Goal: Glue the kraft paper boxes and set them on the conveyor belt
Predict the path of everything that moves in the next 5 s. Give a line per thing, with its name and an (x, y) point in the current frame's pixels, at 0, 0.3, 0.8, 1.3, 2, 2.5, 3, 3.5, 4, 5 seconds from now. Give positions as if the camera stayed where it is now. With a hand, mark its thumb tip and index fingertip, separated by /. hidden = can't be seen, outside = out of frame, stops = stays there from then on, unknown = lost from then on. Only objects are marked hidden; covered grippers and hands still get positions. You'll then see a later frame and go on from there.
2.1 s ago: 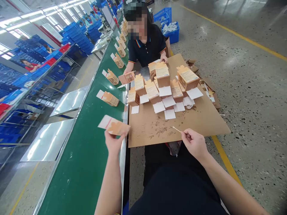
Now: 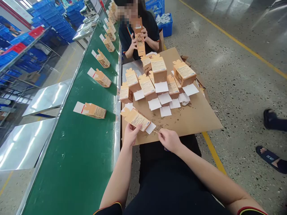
thin wooden glue stick: (156, 132) (160, 127) (170, 124) (177, 121) (194, 116) (186, 103) (171, 122) (163, 130) (172, 129) (174, 120)
kraft paper box: (137, 119) (139, 120) (145, 124) (85, 133) (93, 95) stops
kraft paper box: hidden (120, 90) (120, 90) (120, 90) (122, 90) (122, 120) (141, 119) (143, 121) (148, 127) (89, 132)
left hand: (141, 124)/(137, 120) (144, 126)/(138, 121) (150, 131)/(142, 122) (101, 132)/(90, 133) (115, 90)/(113, 92) (122, 125)/(121, 118) (143, 123)/(141, 120) (146, 126)/(140, 122) (154, 134)/(143, 129) (104, 131)/(89, 133)
right hand: (160, 134)/(162, 139) (165, 129)/(167, 134) (174, 127)/(177, 134) (181, 123)/(184, 130) (199, 119)/(201, 127) (189, 104)/(191, 106) (175, 123)/(178, 128) (167, 132)/(170, 138) (176, 131)/(180, 138) (177, 122)/(181, 128)

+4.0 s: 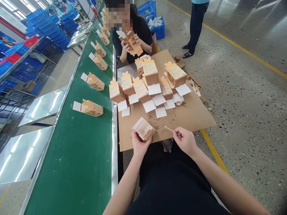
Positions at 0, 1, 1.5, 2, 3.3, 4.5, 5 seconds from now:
thin wooden glue stick: (169, 129) (170, 120) (196, 123) (192, 111) (162, 128) (173, 122) (180, 117)
kraft paper box: (144, 129) (81, 140) (85, 91) stops
kraft paper box: (117, 91) (117, 91) (117, 91) (106, 110) (137, 125) (84, 143) (74, 134)
kraft paper box: hidden hidden hidden (114, 92) (114, 92) (114, 92) (113, 104)
left hand: (152, 136)/(141, 132) (102, 136)/(87, 139) (103, 112)/(103, 111) (108, 114)/(112, 114) (146, 131)/(136, 126) (98, 147)/(80, 153) unknown
right hand: (173, 131)/(177, 138) (173, 122)/(178, 128) (200, 125)/(203, 133) (197, 114)/(200, 121) (167, 130)/(170, 136) (178, 125)/(182, 131) (184, 119)/(188, 127)

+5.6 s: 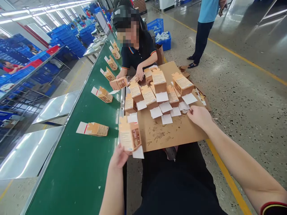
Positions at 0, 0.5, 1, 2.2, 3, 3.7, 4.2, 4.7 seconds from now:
thin wooden glue stick: (187, 110) (168, 136) (168, 137) (181, 130) (187, 112) (170, 132) (164, 139) (173, 137)
kraft paper box: (130, 135) (141, 130) (145, 132) (92, 143) (101, 101) stops
kraft paper box: (119, 84) (119, 84) (119, 84) (119, 84) (124, 94) (140, 130) (141, 129) (149, 135)
left hand: (124, 145)/(127, 136) (149, 139)/(142, 131) (153, 142)/(143, 133) (107, 147)/(93, 148) (120, 98)/(121, 102) (146, 136)/(140, 131) (150, 137)/(142, 131) (154, 142)/(144, 138)
right hand: (189, 112)/(190, 115) (173, 138)/(176, 144) (173, 140)/(175, 146) (186, 132)/(189, 140) (190, 114)/(193, 119) (175, 135)/(178, 140) (168, 140)/(171, 147) (177, 140)/(181, 147)

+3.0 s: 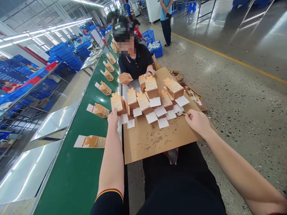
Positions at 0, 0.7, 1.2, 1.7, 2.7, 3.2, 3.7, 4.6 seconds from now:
thin wooden glue stick: (183, 113) (169, 135) (164, 142) (172, 140) (195, 126) (185, 113) (186, 111) (164, 148)
kraft paper box: (118, 103) (137, 136) (139, 135) (146, 140) (99, 110) stops
kraft paper box: (126, 78) (126, 78) (126, 78) (126, 78) (126, 78) (117, 114) (141, 138) (142, 134)
left hand: (117, 107)/(118, 110) (145, 141)/(139, 137) (149, 142)/(141, 137) (154, 147)/(144, 143) (105, 138)/(98, 136) (116, 117)/(117, 120) (147, 146)/(142, 137) (149, 140)/(144, 135)
right hand: (186, 116)/(190, 119) (174, 137)/(177, 143) (168, 144)/(171, 150) (176, 142)/(181, 149) (200, 129)/(205, 137) (188, 115)/(192, 119) (189, 112)/(192, 116) (168, 147)/(172, 153)

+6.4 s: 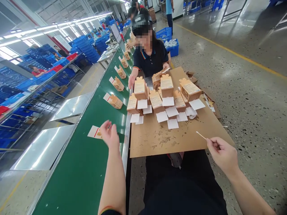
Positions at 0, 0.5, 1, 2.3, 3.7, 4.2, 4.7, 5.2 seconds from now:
thin wooden glue stick: (201, 136) (199, 129) (194, 116) (174, 143) (200, 126) (197, 114) (163, 148) (173, 141)
kraft paper box: (133, 103) (128, 107) (137, 133) (149, 137) (117, 97) stops
kraft paper box: (138, 108) (138, 108) (138, 108) (138, 108) (134, 110) (136, 134) (145, 132) (149, 136)
left hand: (114, 125)/(108, 124) (126, 109)/(126, 111) (139, 138)/(135, 132) (157, 145)/(145, 139) (133, 113)/(133, 113) (140, 140)/(137, 133) (152, 138)/(144, 133) (157, 144)/(145, 137)
right hand: (207, 138)/(210, 147) (204, 132)/(208, 141) (198, 116)/(201, 119) (179, 146)/(183, 153) (204, 130)/(210, 137) (198, 116)/(202, 120) (168, 150)/(171, 156) (178, 144)/(182, 151)

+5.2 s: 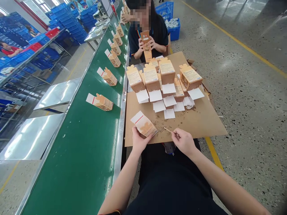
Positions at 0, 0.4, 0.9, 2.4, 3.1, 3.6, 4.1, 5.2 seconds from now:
thin wooden glue stick: (168, 130) (170, 132) (180, 127) (193, 106) (178, 122) (158, 135) (170, 131) (191, 123)
kraft paper box: (145, 125) (143, 127) (97, 126) (102, 106) stops
kraft paper box: (135, 78) (135, 78) (135, 78) (145, 113) (135, 122) (136, 122) (143, 128) (94, 127)
left hand: (152, 133)/(141, 127) (149, 133)/(137, 128) (107, 131)/(89, 135) (141, 114)/(140, 112) (141, 129)/(137, 124) (145, 129)/(137, 124) (153, 134)/(141, 130) unknown
right hand: (173, 133)/(176, 139) (175, 135)/(179, 142) (184, 129)/(188, 137) (196, 107)/(200, 111) (182, 125)/(185, 131) (162, 136)/(164, 142) (174, 134)/(177, 141) (195, 126)/(198, 133)

